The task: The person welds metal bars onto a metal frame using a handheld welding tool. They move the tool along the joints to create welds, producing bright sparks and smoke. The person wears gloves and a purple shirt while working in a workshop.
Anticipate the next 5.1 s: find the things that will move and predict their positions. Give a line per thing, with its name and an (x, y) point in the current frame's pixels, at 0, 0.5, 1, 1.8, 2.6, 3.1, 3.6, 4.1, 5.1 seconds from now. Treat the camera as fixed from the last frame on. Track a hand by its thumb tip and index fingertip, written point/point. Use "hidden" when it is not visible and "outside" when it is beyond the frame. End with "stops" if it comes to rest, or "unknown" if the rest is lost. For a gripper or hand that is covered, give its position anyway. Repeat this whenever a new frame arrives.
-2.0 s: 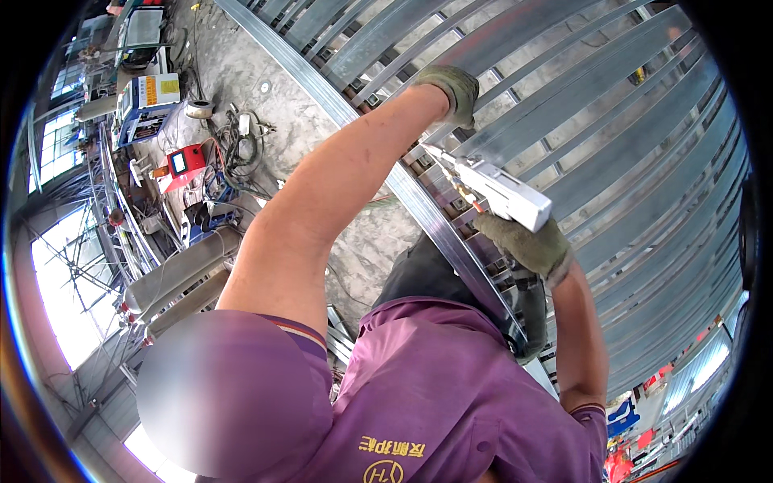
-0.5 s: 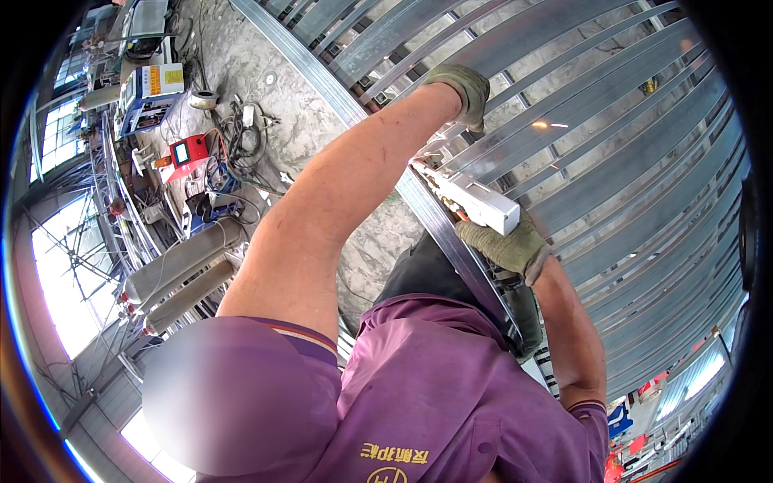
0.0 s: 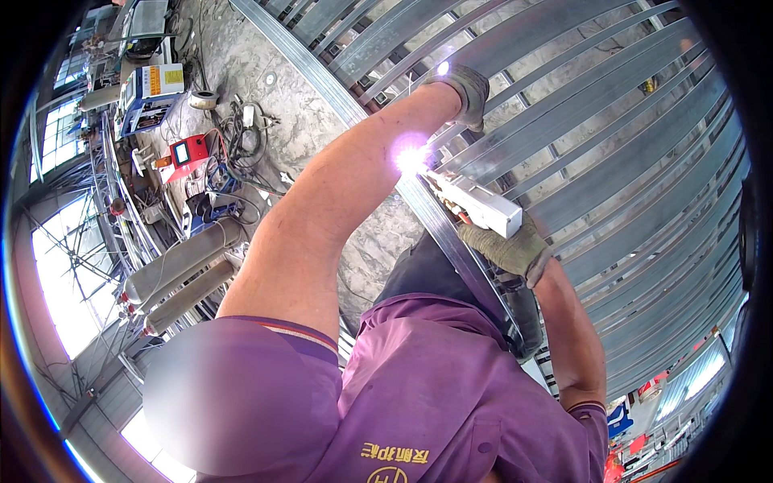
white handheld laser welding gun: (478, 204) (481, 208) (483, 211) (559, 280) (474, 263) (483, 219) (454, 175) (453, 143) (435, 141)
left hand: (475, 128)/(465, 108) (475, 126)/(464, 109) (471, 122)/(460, 110) (472, 119)/(446, 108) (482, 131)/(461, 109) (457, 88)/(447, 69) (439, 60)/(436, 55) (443, 69)/(426, 67) (446, 67)/(429, 66)
right hand: (462, 233)/(465, 208) (465, 237)/(468, 213) (467, 242)/(470, 217) (533, 302)/(540, 279) (450, 283)/(462, 262) (449, 237)/(466, 220) (424, 199)/(440, 181) (424, 173)/(447, 150) (412, 171)/(430, 149)

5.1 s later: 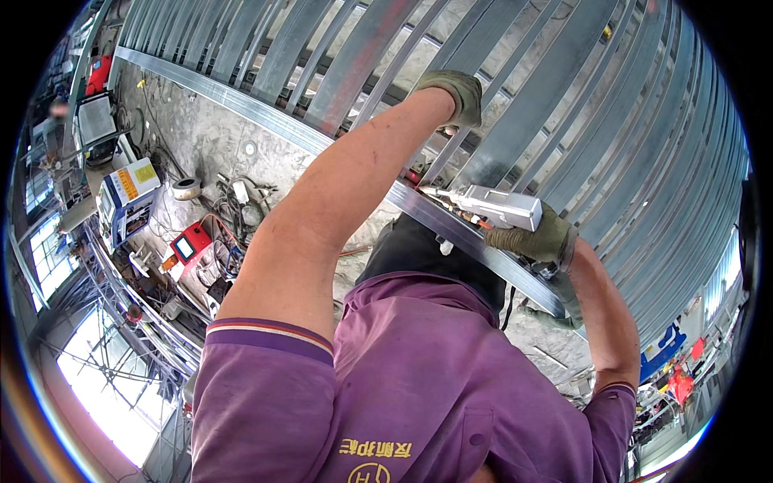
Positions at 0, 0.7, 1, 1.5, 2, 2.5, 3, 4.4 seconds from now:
white handheld laser welding gun: (493, 205) (493, 208) (494, 209) (496, 211) (498, 212) (499, 213) (499, 216) (522, 219)
left hand: (471, 119)/(453, 119) (472, 120)/(456, 117) (472, 120)/(455, 118) (470, 121)/(452, 120) (469, 123)/(451, 123) (472, 122)/(455, 122) (473, 122)/(454, 123) (434, 107)/(408, 82)
right hand: (487, 244)/(486, 211) (488, 245)/(485, 213) (489, 246)/(488, 214) (489, 247)/(490, 215) (492, 248)/(494, 214) (493, 250)/(495, 212) (493, 252)/(496, 220) (506, 250)/(508, 224)

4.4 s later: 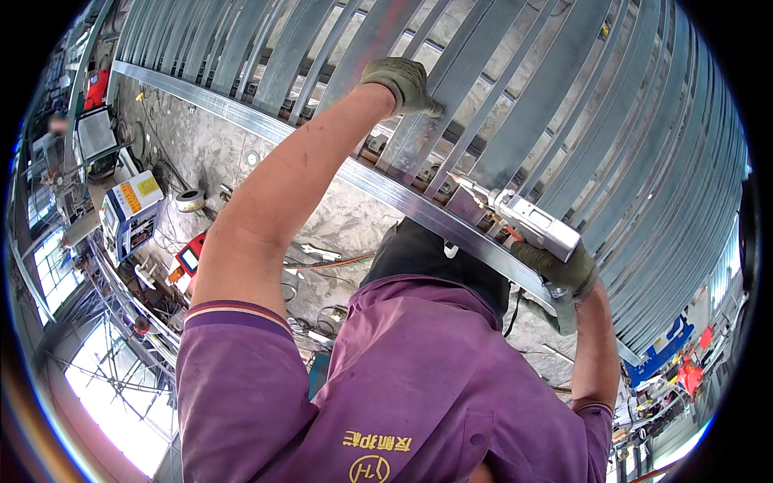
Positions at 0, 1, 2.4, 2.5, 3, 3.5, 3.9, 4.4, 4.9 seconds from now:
white handheld laser welding gun: (531, 222) (464, 177) (463, 184) (464, 183) (465, 185) (467, 186) (469, 186) stops
right hand: (516, 254)/(517, 228) (454, 217)/(455, 186) (454, 224)/(453, 189) (455, 224)/(454, 189) (455, 222)/(455, 191) (458, 223)/(459, 190) (460, 225)/(461, 193) (464, 226)/(464, 193) (468, 229)/(467, 194)

